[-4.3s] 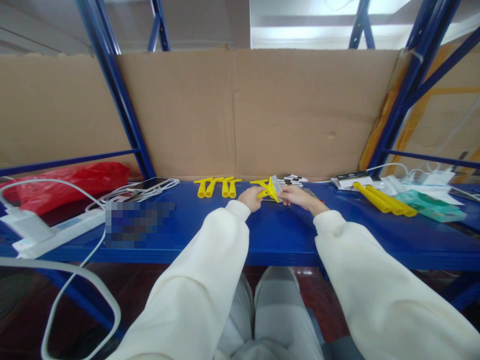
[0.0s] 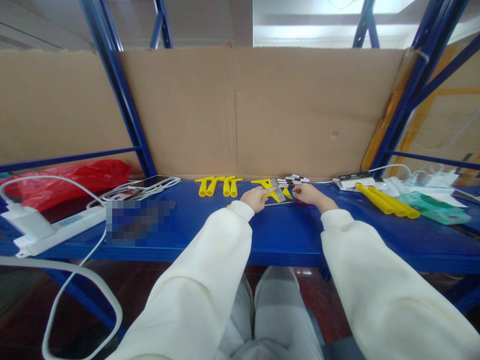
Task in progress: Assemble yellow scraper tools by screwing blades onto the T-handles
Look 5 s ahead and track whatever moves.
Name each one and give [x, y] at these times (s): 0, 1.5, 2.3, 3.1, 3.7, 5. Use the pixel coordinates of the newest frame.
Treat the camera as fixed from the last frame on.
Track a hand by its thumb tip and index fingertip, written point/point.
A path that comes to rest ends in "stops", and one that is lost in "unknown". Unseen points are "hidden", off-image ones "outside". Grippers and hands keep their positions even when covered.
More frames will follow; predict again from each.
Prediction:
yellow blade clamp plate: [287, 193] [293, 185] [298, 192] [283, 185] [277, 192] [276, 192]

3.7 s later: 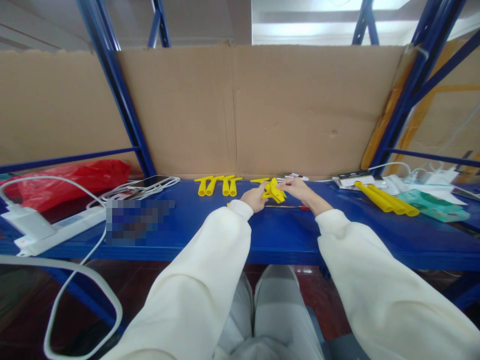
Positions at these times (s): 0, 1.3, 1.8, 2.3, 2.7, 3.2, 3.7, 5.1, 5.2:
left hand: [266, 200]/[268, 184] [265, 198]/[272, 190] [265, 199]/[272, 190] [265, 200]/[272, 191] [265, 202]/[273, 193] [265, 196]/[270, 187] [265, 197]/[267, 200] [263, 197]/[270, 190] [265, 200]/[273, 194]
right hand: [273, 186]/[280, 191] [288, 183]/[286, 178] unknown

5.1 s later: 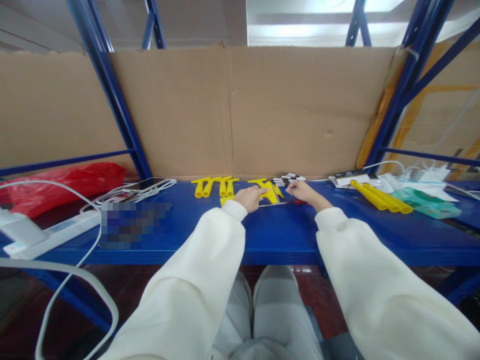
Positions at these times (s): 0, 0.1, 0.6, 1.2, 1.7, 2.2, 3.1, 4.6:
yellow T-shaped scraper handle: [260, 196] [262, 198] [264, 200] [264, 200] [264, 200] [265, 200] [260, 195] [249, 198]
yellow blade clamp plate: [271, 193] [274, 196] [277, 199] [277, 198] [277, 198] [277, 198] [271, 191] [254, 182]
left hand: [260, 198]/[267, 191] [262, 200]/[269, 195] [266, 201]/[275, 198] [266, 201]/[275, 197] [265, 201]/[273, 196] [264, 201]/[274, 195] [261, 196]/[266, 182] [261, 192]/[259, 189]

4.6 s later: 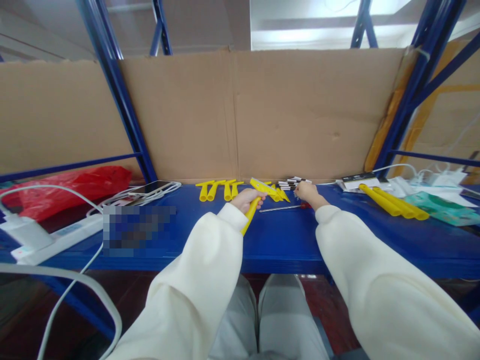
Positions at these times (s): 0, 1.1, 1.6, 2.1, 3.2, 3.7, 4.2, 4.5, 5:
yellow T-shaped scraper handle: [255, 202] [257, 204] [257, 204] [257, 204] [254, 203] [254, 201] [253, 200] [248, 201] [244, 202]
yellow blade clamp plate: [260, 186] [263, 187] [263, 187] [263, 187] [261, 185] [262, 183] [261, 183] [254, 186] [248, 190]
left hand: [267, 196]/[265, 194] [270, 198]/[267, 195] [272, 198]/[268, 195] [274, 197]/[268, 195] [268, 193]/[265, 192] [269, 192]/[265, 190] [270, 192]/[265, 190] [259, 193]/[257, 191] [253, 197]/[253, 195]
right hand: [295, 191]/[295, 192] [296, 192]/[294, 190] [297, 192]/[295, 189] [297, 193]/[294, 189] [267, 186]/[272, 188] [268, 183]/[273, 186] [266, 184]/[271, 178] [289, 188]/[288, 186] [305, 210]/[303, 208]

